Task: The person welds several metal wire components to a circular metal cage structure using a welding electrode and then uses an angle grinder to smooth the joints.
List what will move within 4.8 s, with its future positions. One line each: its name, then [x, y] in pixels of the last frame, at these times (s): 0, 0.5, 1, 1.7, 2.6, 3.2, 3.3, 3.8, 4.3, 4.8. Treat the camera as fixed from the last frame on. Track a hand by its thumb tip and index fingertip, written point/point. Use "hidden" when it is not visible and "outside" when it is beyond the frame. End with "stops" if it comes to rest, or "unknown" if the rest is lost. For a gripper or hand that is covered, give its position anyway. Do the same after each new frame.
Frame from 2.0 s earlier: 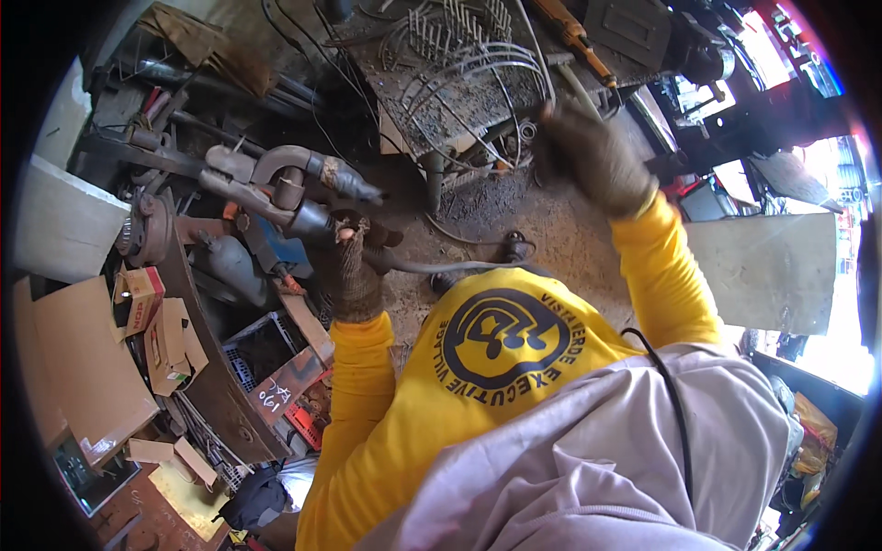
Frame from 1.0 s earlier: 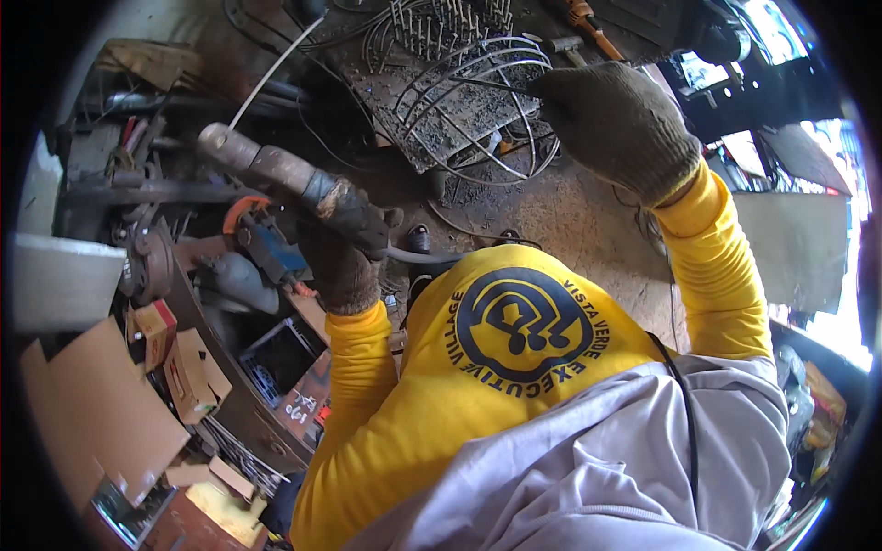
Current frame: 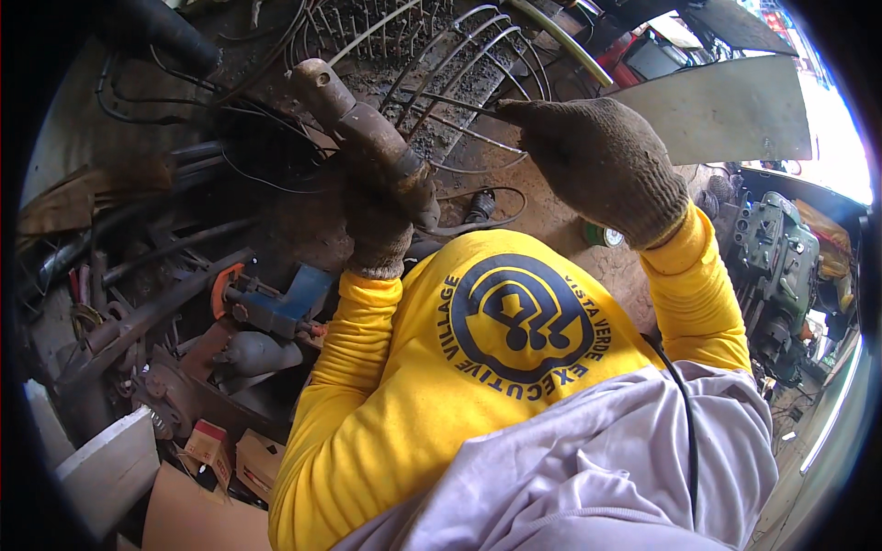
welding electrode holder: [369, 138] [358, 151] [363, 156] [338, 188] [383, 167] [342, 200] [323, 206] [319, 203] [381, 146] [287, 192]
short metal rod: [452, 102] [453, 103] [449, 110] [470, 107] [518, 112] [511, 111] [506, 109] [484, 104] stops
left hand: [355, 165]/[376, 143] [389, 176]/[392, 154] [397, 178]/[383, 155] [406, 203]/[378, 174] [439, 201]/[416, 171] [366, 196]/[397, 194] [355, 189]/[381, 194] [357, 194]/[384, 187] [365, 155]/[405, 153] [303, 188]/[336, 187]
right hand: [534, 134]/[509, 114] [534, 140]/[509, 118] [532, 155]/[504, 127] [541, 159]/[521, 128] [584, 164]/[571, 142] [573, 162]/[562, 139] [571, 161]/[560, 138] [547, 149]/[534, 128] [558, 148]/[547, 127] [556, 147]/[545, 124]

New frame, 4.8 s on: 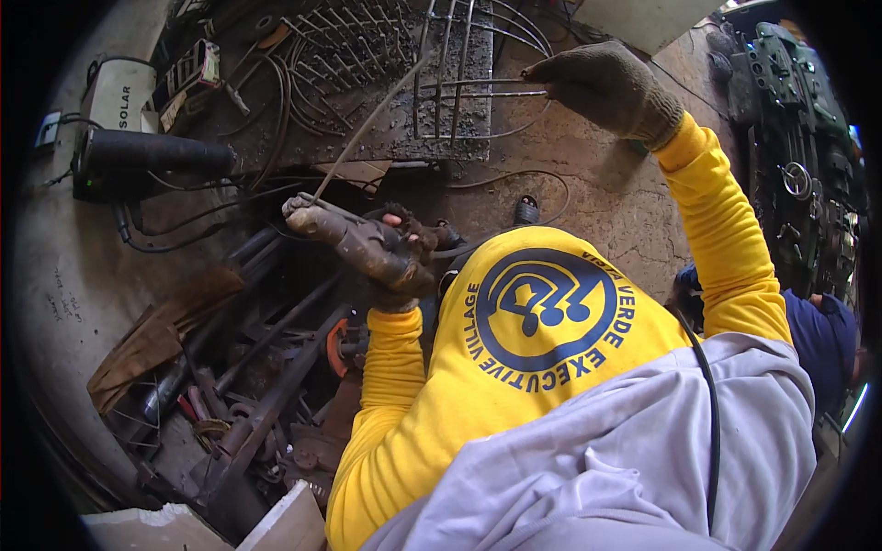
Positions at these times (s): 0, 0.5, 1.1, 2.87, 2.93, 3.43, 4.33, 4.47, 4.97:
left hand: [364, 232]/[392, 216] [391, 258]/[384, 241] [395, 248]/[387, 231] [402, 247]/[390, 231] [402, 245]/[389, 231] [412, 241]/[407, 234] [376, 247]/[385, 235] [384, 247]/[386, 235] [377, 245]/[384, 233]
right hand: [554, 87]/[533, 73] [558, 86]/[536, 73] [560, 83]/[539, 69] [567, 76]/[547, 65] [566, 77]/[546, 64] [573, 87]/[555, 82] [564, 82]/[542, 67] stops

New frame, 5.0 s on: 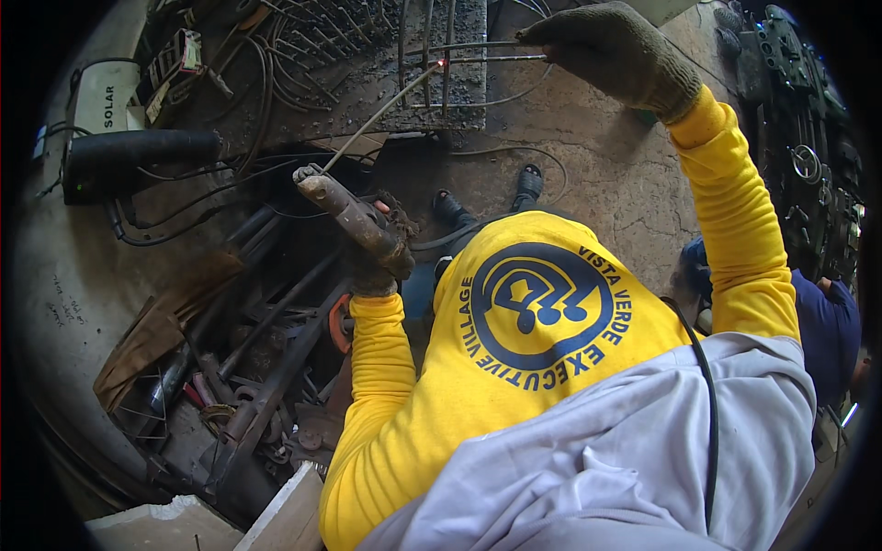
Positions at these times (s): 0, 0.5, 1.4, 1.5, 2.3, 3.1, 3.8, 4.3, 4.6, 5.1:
welding electrode holder: [351, 216] [353, 215] [348, 220] [348, 222] [350, 219] [334, 230] [336, 223] [340, 211] [341, 216] [337, 218]
short metal rod: [471, 44] [471, 45] [471, 47] [468, 49] hidden [458, 56] [519, 70] [482, 97] stops
left hand: [373, 220]/[379, 208] [390, 219]/[379, 206] [357, 228]/[372, 210] [364, 228]/[376, 212] [364, 222]/[363, 195] [346, 228]/[345, 204] [354, 224]/[368, 204] [368, 211]/[370, 196] [357, 215]/[370, 203] [356, 221]/[371, 208]
right hand: [557, 52]/[534, 36] [566, 59]/[551, 50] [556, 57]/[535, 41] [556, 58]/[534, 41] [562, 69]/[539, 53] [540, 62]/[521, 50] [589, 94]/[572, 78] [547, 123]/[534, 107] [549, 112]/[534, 95] [549, 110]/[532, 95]

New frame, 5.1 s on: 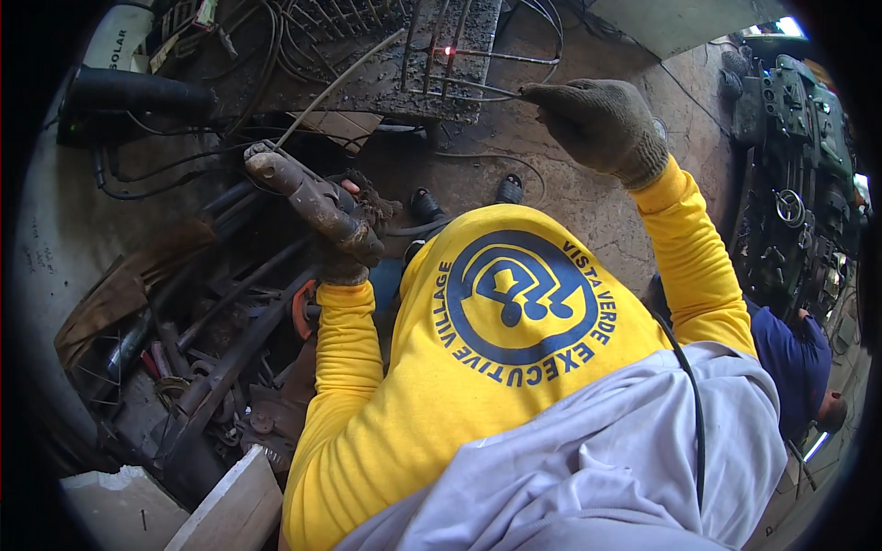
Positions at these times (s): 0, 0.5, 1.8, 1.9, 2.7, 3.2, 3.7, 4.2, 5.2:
welding electrode holder: [311, 198] [309, 206] [316, 308] [348, 297] hidden hidden hidden hidden hidden
short metal rod: [478, 87] [491, 101] outside outside hidden hidden hidden hidden hidden
left hand: [330, 204]/[347, 193] [338, 207]/[350, 191] [342, 279]/[340, 254] [361, 276]/[366, 246] [687, 8]/outside [570, 43]/[541, 29] [558, 82]/[534, 85] [557, 88]/[537, 96] outside
right hand: [544, 112]/[529, 95] [557, 138]/[547, 116] outside outside outside unknown

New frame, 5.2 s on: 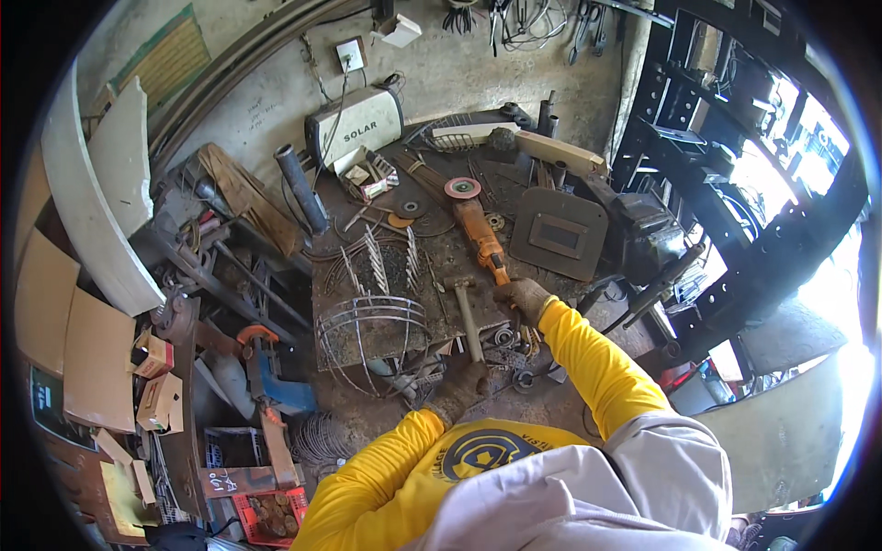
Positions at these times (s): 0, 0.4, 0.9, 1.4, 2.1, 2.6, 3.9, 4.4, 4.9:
orange angle grinder: [478, 231] [515, 243] [416, 321] [365, 473] [336, 493] [336, 494] [326, 509] [331, 504] [329, 495]
pink flap disc: [462, 187] [491, 170] [335, 248] [358, 401] [338, 438] [309, 445] [300, 446] [301, 447] [313, 438]
left hand: [490, 363]/[490, 370] [486, 345]/[475, 335] [369, 322]/[367, 251] [376, 428]/[348, 396] [347, 463]/[324, 438] [335, 462]/[334, 448] [323, 456]/[326, 435] [326, 456]/[328, 436] [340, 471]/[342, 445]
right hand: [507, 310]/[498, 301] [532, 341]/[533, 331] [478, 415]/[458, 380] [374, 394]/[374, 372] [325, 437]/[344, 411] [309, 455]/[303, 426] [311, 446]/[297, 439] [303, 436]/[292, 431] [329, 424]/[332, 415]

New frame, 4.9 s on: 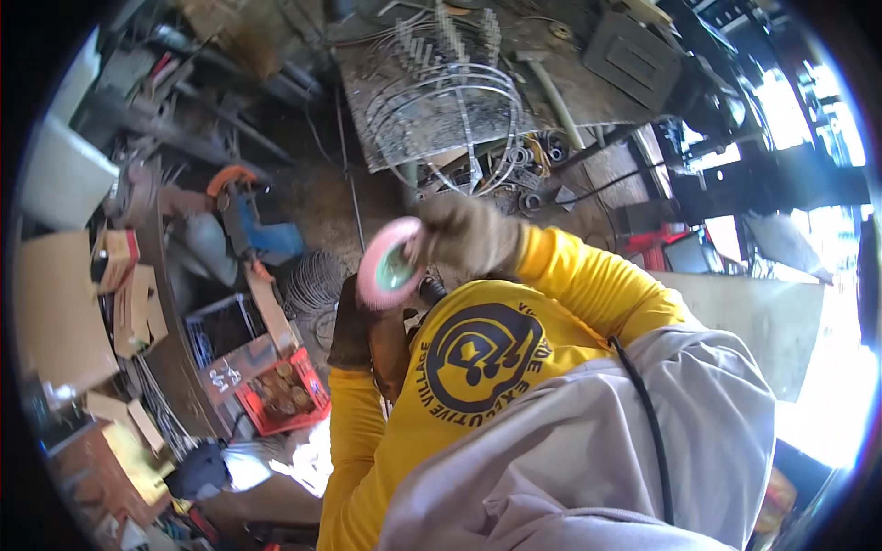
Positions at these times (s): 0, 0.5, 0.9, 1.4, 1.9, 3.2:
orange angle grinder: [389, 347] [416, 343] [483, 281] [609, 123] [591, 113] [613, 127]
pink flap disc: [393, 262] [559, 57] [565, 56] [565, 56] [565, 56] hidden
left hand: [391, 310]/[384, 275] [398, 296]/[401, 276] [486, 247]/[431, 184] [631, 78]/[616, 52] [609, 106]/[590, 116] [549, 240]/[513, 210]
right hand: [415, 237]/[410, 225] [575, 62]/[569, 69] [520, 281]/[476, 253] [599, 166]/[570, 143] [607, 128]/[587, 134] [564, 76]/[559, 60]

